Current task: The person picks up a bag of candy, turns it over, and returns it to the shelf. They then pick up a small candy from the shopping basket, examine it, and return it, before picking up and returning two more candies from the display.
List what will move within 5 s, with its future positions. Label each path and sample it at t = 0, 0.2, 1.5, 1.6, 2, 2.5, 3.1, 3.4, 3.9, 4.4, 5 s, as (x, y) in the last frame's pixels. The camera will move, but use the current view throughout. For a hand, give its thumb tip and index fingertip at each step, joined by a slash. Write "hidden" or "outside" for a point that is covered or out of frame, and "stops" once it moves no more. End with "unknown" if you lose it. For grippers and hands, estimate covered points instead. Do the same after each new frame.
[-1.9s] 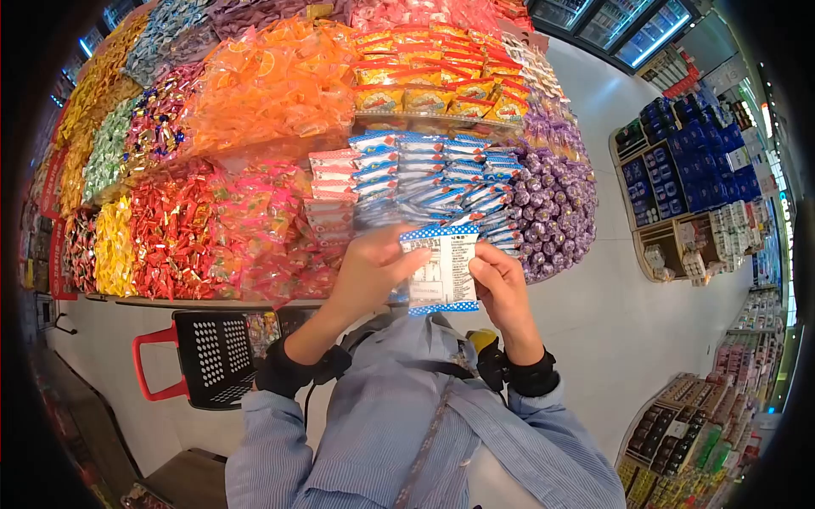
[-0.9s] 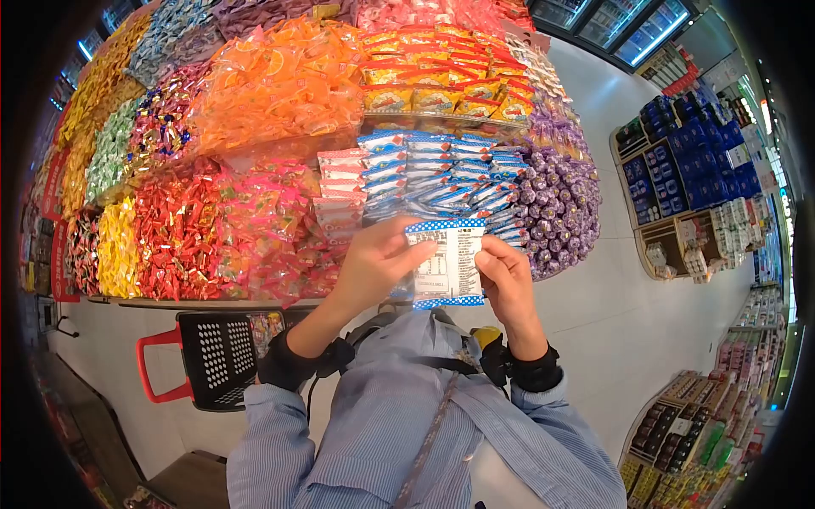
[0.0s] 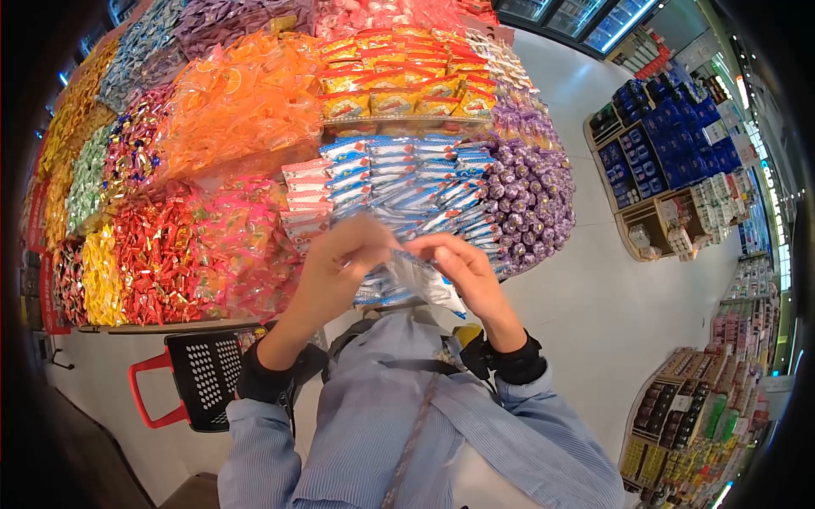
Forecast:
blue and white QQ candy bag: (418, 276) (420, 312) (415, 234) (414, 234) (418, 231) (448, 270) (504, 216) (496, 165) (448, 165) (416, 195) hidden
left hand: (390, 254)/(390, 248) (402, 259)/(407, 257) (391, 250)/(383, 223) (390, 249)/(383, 221) (394, 249)/(389, 223) (421, 279)/(428, 258) (421, 215)/(422, 196) (411, 212)/(411, 195) (403, 220)/(407, 201) (399, 226)/(412, 208) (404, 216)/(402, 206)
right hand: (434, 253)/(413, 243) (425, 287)/(402, 283) (431, 247)/(432, 209) (431, 247)/(433, 208) (431, 247)/(435, 208) (452, 279)/(450, 258) (514, 220)/(516, 210) (509, 168)/(508, 151) (457, 171)/(446, 155) (438, 194)/(428, 189) (413, 199)/(414, 199)

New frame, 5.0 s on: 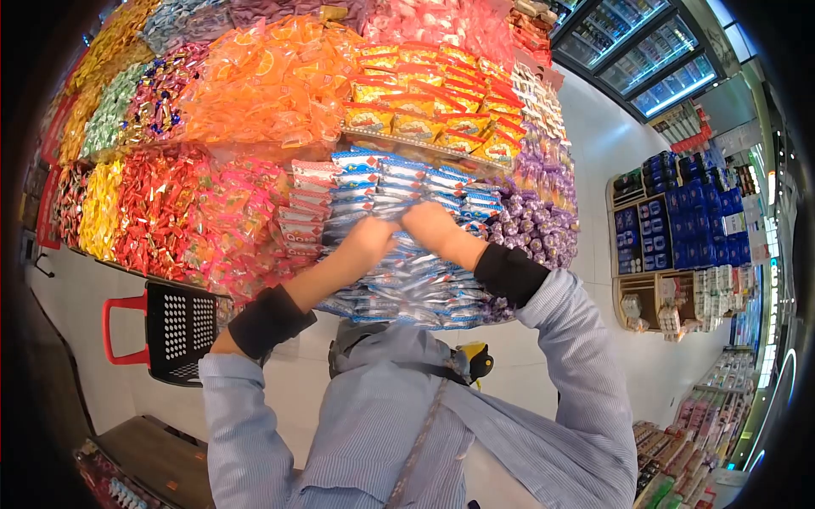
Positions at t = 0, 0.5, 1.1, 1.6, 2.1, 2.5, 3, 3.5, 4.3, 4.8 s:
left hand: (397, 244)/(398, 232) (402, 234)/(397, 229) (402, 227)/(406, 218) (399, 225)/(399, 223) (373, 238)/(379, 231) (383, 244)/(388, 240) (385, 236)/(380, 231) (387, 237)/(387, 231) (377, 262)/(382, 258) (375, 259)/(382, 252)
right hand: (411, 226)/(413, 226) (415, 220)/(410, 219) (418, 246)/(418, 245) (429, 229)/(426, 230) (419, 254)/(415, 248) (412, 257)/(413, 255) (429, 245)/(430, 243) (426, 247)/(427, 241) (481, 289)/(480, 279) (492, 282)/(489, 272)

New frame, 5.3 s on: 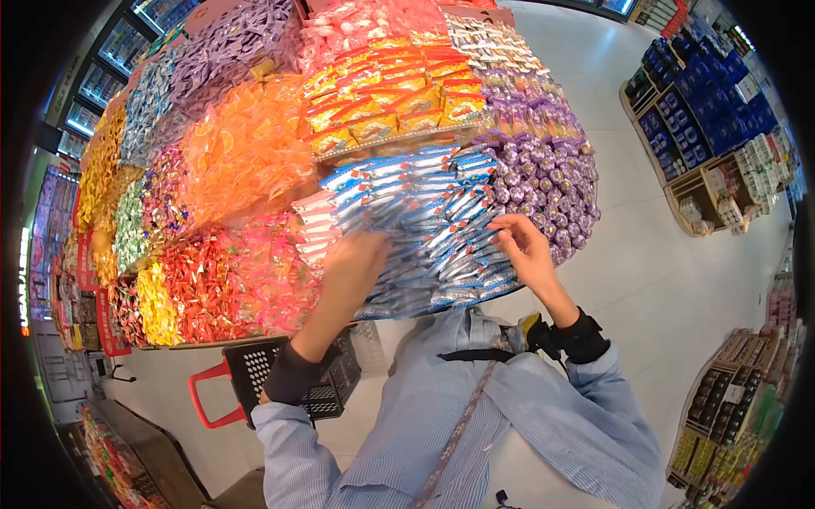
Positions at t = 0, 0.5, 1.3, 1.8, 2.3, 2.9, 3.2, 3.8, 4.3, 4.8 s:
left hand: (384, 249)/(383, 240) (353, 266)/(348, 256) (364, 279)/(359, 263) (351, 316)/(344, 303) (300, 398)/(290, 389) (267, 425)/(265, 420) (254, 429)/(253, 423) (256, 438)/(258, 433) (261, 438)/(263, 434) (280, 412)/(280, 409)
right hand: (502, 233)/(497, 223) (482, 242)/(478, 233) (466, 272)/(464, 262) (480, 336)/(476, 323) (443, 380)/(435, 371) (367, 402)/(362, 394) (327, 412)/(324, 406) (285, 407)/(284, 404) (284, 382)/(285, 381) (302, 368)/(303, 369)

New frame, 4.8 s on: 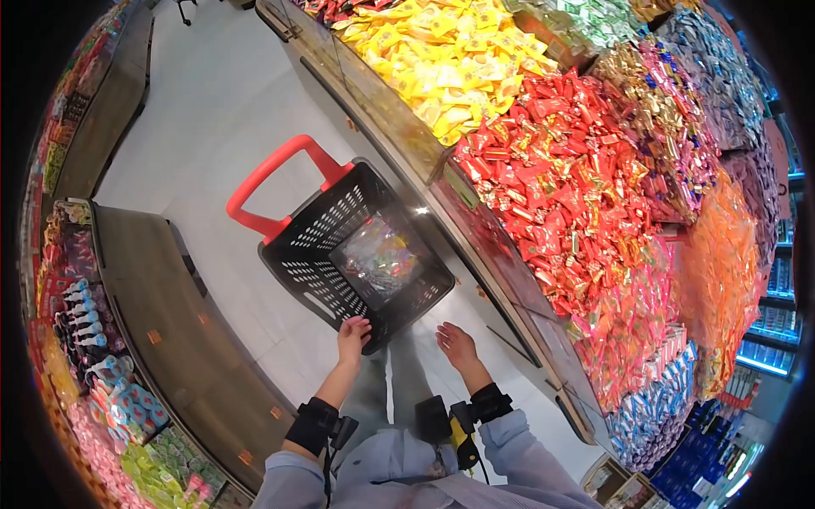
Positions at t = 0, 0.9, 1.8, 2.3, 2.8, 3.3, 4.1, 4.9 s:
small purple wrapped candy: hidden hidden hidden hidden (393, 263) (384, 263) (433, 486) (619, 496)
left hand: (359, 325)/(359, 319) (333, 300)/(336, 296) (345, 272)/(346, 267) (344, 274)/(345, 270) (346, 278)/(346, 273) (352, 290)/(350, 283) (407, 486)/(408, 477) (616, 493)/(613, 491)
right hand: (450, 327)/(444, 324) (391, 284)/(390, 281) (399, 258)/(401, 255) (398, 260)/(400, 254) (391, 260)/(396, 257) (388, 271)/(388, 261) (446, 495)/(453, 483) (619, 502)/(626, 495)

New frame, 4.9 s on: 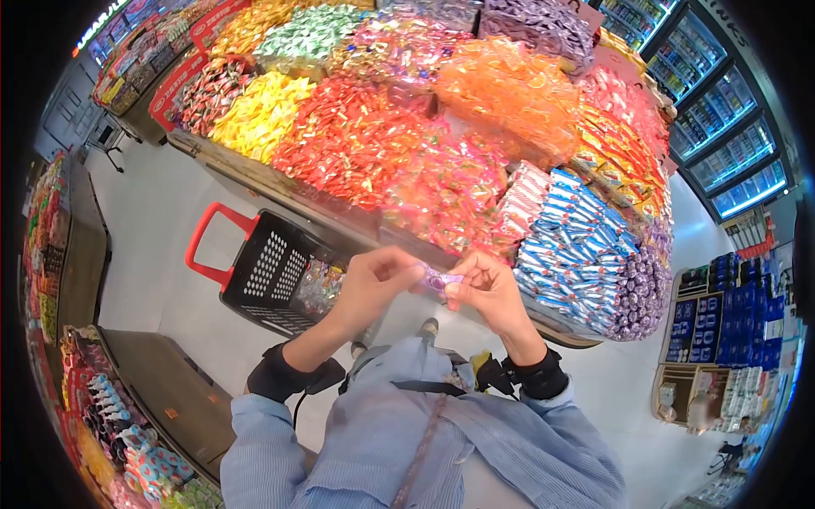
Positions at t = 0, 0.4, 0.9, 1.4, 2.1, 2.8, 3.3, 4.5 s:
small purple wrapped candy: (437, 280) (506, 273) (533, 228) (495, 53) outside hidden hidden hidden
left hand: (418, 273)/(418, 273) (493, 266)/(492, 263) (531, 233)/(531, 224) (496, 53)/(497, 47) outside outside outside (235, 262)/(236, 261)
right hand: (450, 289)/(454, 279) (513, 285)/(518, 277) (539, 245)/(546, 244) (537, 194)/(537, 188) (558, 176)/(558, 173) (558, 181)/(558, 177) (538, 209)/(536, 203) (345, 269)/(341, 267)

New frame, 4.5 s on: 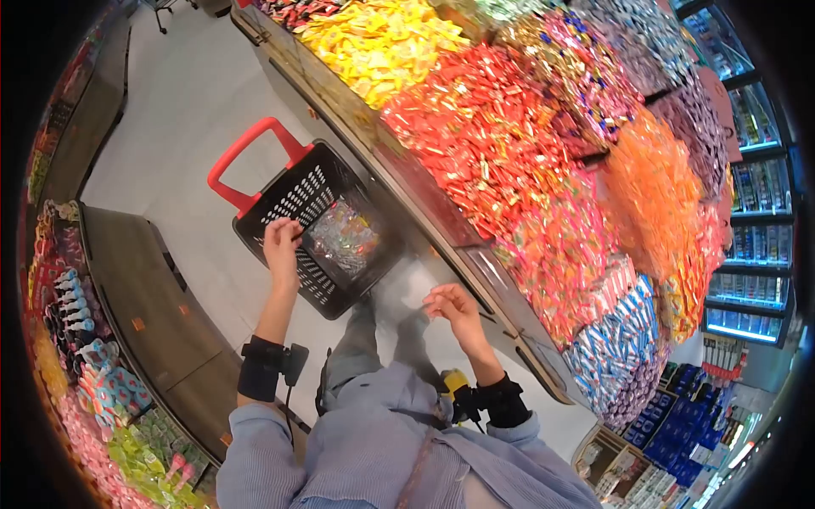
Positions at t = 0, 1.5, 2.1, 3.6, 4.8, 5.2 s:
black shopping basket with red handle: (321, 229) (321, 229) (321, 229) (296, 205) (285, 188) (289, 193)
left hand: (289, 224)/(289, 220) (318, 296)/(317, 295) (301, 275)/(302, 274) (257, 232)/(251, 239) (267, 200)/(256, 195) (286, 199)/(279, 195)
right hand: (439, 298)/(434, 292) (391, 296)/(388, 296) (363, 282)/(361, 282) (357, 216)/(375, 212) (322, 177)/(326, 177) (317, 178)/(320, 181)

